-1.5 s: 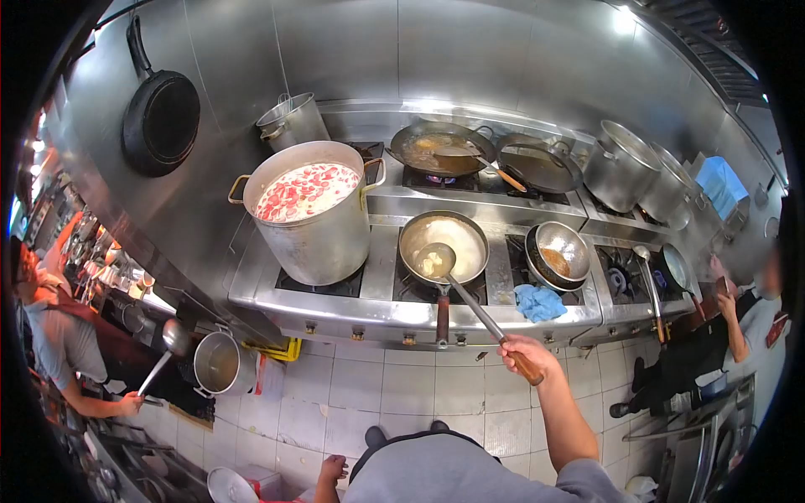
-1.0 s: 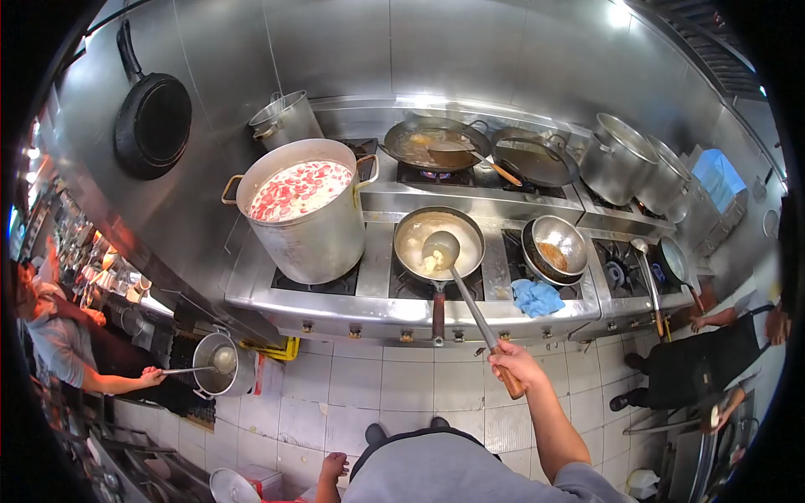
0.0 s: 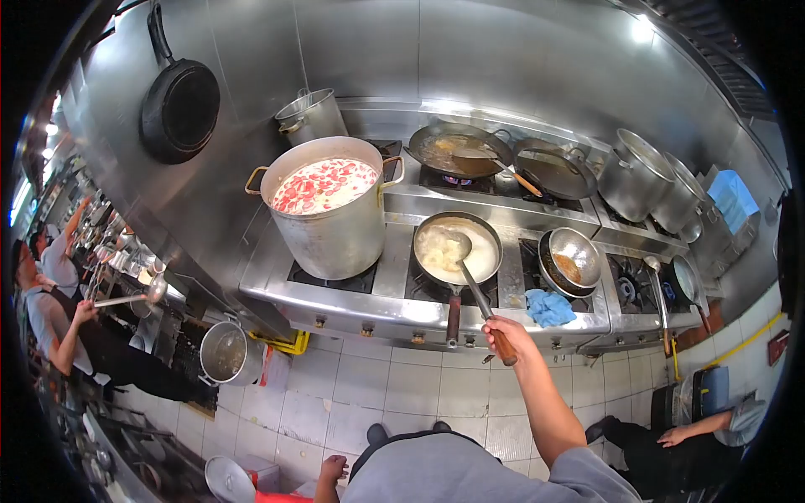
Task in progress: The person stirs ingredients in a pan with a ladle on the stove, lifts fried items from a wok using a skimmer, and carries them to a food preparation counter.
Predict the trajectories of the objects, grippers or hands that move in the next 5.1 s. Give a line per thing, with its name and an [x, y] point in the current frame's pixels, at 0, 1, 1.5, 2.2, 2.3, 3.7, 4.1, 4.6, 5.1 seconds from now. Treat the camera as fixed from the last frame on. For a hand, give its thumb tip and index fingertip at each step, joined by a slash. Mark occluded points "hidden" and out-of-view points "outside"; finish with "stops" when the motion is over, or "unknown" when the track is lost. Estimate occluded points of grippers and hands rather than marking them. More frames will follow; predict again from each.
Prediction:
long steel ladle with wooden handle: [477, 292] [486, 312] [496, 296] [490, 297] [485, 295] [494, 283] [484, 292] [477, 304] [483, 299]
right hand: [490, 320]/[489, 320] [494, 357]/[492, 348] [505, 344]/[510, 321] [501, 328]/[498, 328] [498, 327]/[494, 327] [498, 325]/[503, 307] [496, 325]/[493, 319] [503, 337]/[498, 335] [507, 348]/[502, 334]

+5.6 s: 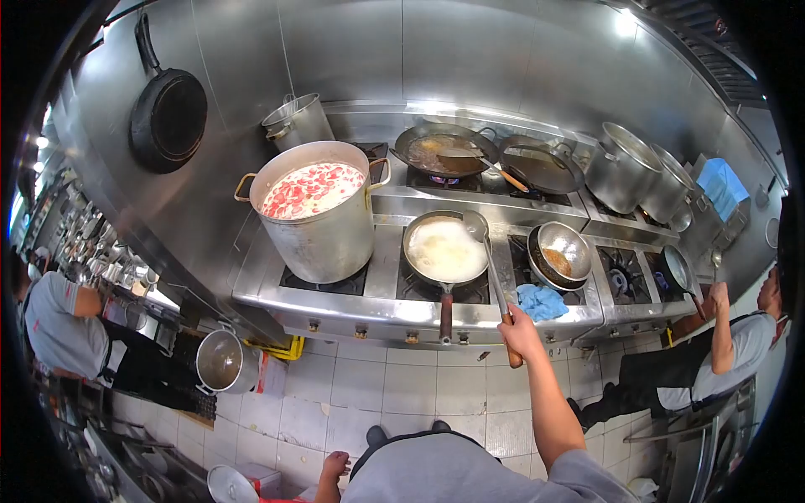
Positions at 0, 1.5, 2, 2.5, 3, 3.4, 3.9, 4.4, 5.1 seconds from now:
long steel ladle with wooden handle: [496, 282] [471, 304] [494, 296] [492, 304] [485, 311] [481, 317] [480, 315] [491, 318] [494, 435]
left hand: [348, 452]/[347, 453] [348, 454]/[348, 454] [350, 454]/[349, 454] [350, 452]/[350, 452] [351, 454]/[351, 454] [351, 449]/[351, 450] [363, 449]/[364, 449] [383, 439]/[382, 440] [391, 404]/[389, 404]
right hand: [502, 323]/[507, 303] [486, 352]/[485, 331] [497, 345]/[506, 320] [501, 342]/[501, 323] [493, 360]/[496, 338] [482, 368]/[487, 359] [484, 368]/[487, 363] [494, 367]/[497, 372] [471, 471]/[473, 477]

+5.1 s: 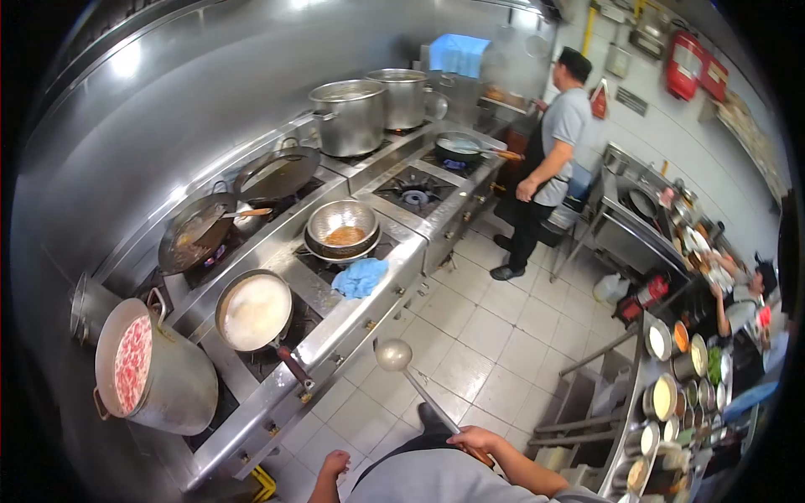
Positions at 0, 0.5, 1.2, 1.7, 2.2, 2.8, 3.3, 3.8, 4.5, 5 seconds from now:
long steel ladle with wooden handle: [430, 401] [449, 438] [505, 441] [479, 408] [444, 431] [371, 388] [305, 368] [293, 348] [322, 299] [313, 295]
left hand: [348, 452]/[349, 454] [350, 466]/[351, 467] [383, 477]/[381, 478] [383, 473]/[382, 474] [360, 484]/[362, 486] [346, 493]/[348, 493] [352, 501]/[354, 501] [348, 502]/[349, 502] [359, 502]/outside outside
right hand: [449, 438]/[457, 440] [458, 459]/[464, 463] [514, 457]/[522, 458] [488, 438]/[493, 440] [448, 450]/[452, 452] [418, 437]/[410, 426] [365, 387]/[358, 371] [351, 350]/[343, 338] [350, 323]/[346, 303] [341, 312]/[333, 301]

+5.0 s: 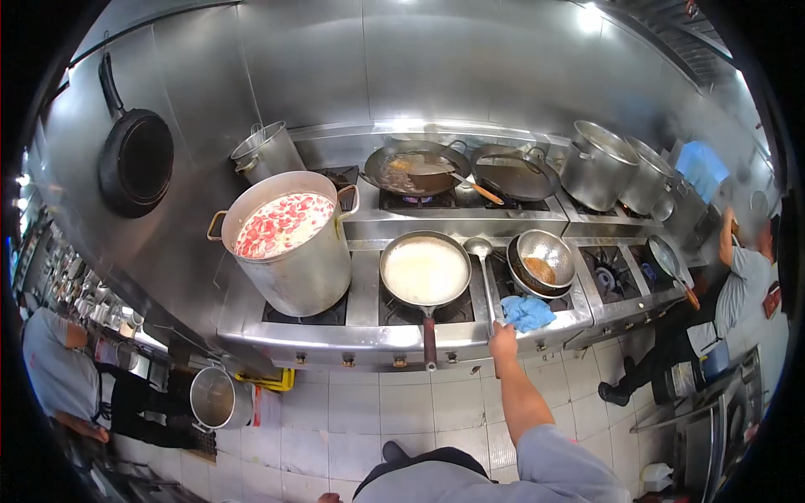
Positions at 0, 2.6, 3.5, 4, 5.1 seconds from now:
mesh skimmer with orange wooden handle: [454, 175] [451, 172] [426, 172] [455, 170] [472, 171]
golden fried food pieces: [400, 165] [408, 165] [414, 171] [417, 174] hidden
left hand: [337, 493]/[338, 493] [401, 499]/[404, 499] [387, 483]/[387, 483] [397, 487]/[397, 488] [394, 481]/[395, 482]
right hand: [495, 329]/[497, 315] [483, 180]/[480, 180] [456, 179]/[453, 173] [479, 176]/[476, 171] [512, 195]/[504, 180]

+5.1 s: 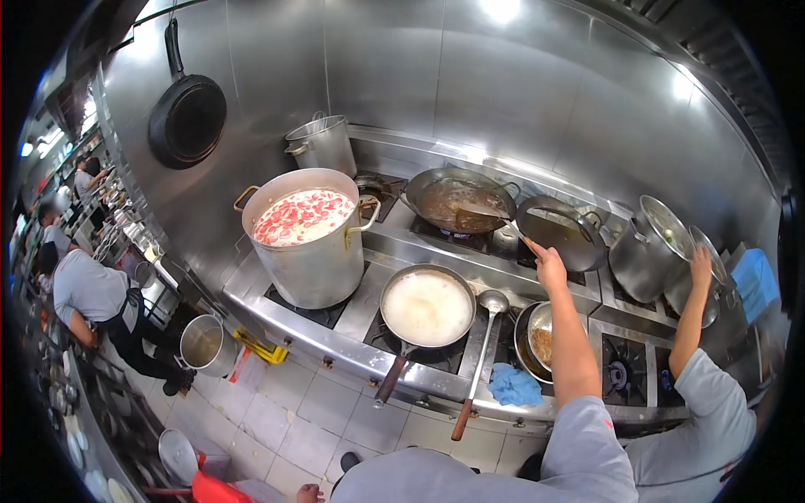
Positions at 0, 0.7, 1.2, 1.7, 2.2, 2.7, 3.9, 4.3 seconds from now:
long steel ladle with wooden handle: [479, 363] [479, 363] [479, 363] [479, 363] [479, 363] [479, 363] [463, 438] [560, 452]
left hand: [316, 483]/[317, 485] [323, 474]/[322, 475] [319, 461]/[321, 466] [315, 432]/[313, 434] [318, 448]/[318, 448] [294, 452]/[295, 453] [300, 450]/[299, 452] [319, 445]/[319, 446]
right hand: [539, 260]/[536, 242] [539, 284]/[551, 263] [526, 373]/[522, 371] [465, 485]/[465, 485] outside [451, 454]/[460, 457] [410, 498]/[414, 499] outside

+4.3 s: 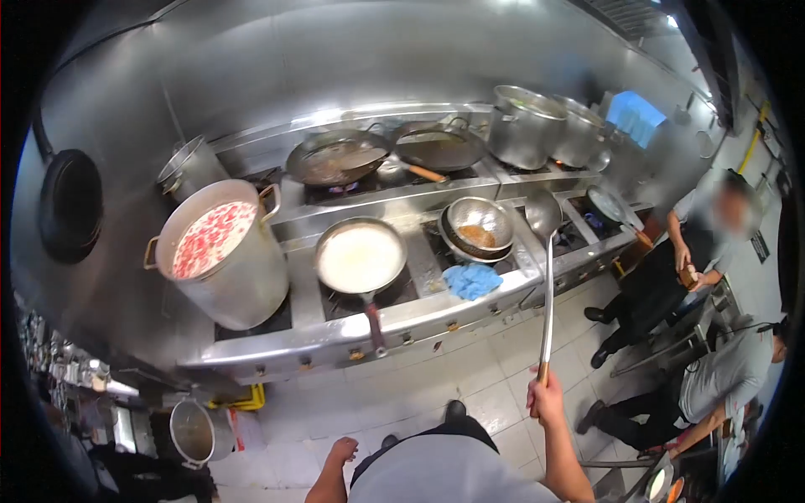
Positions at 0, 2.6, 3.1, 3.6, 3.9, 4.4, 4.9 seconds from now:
long steel ladle with wooden handle: [550, 292] hidden hidden [548, 132] [494, 209] [422, 268] [424, 286]
green leafy vegetable: hidden hidden hidden [512, 101] [423, 178] [365, 270] [365, 270]

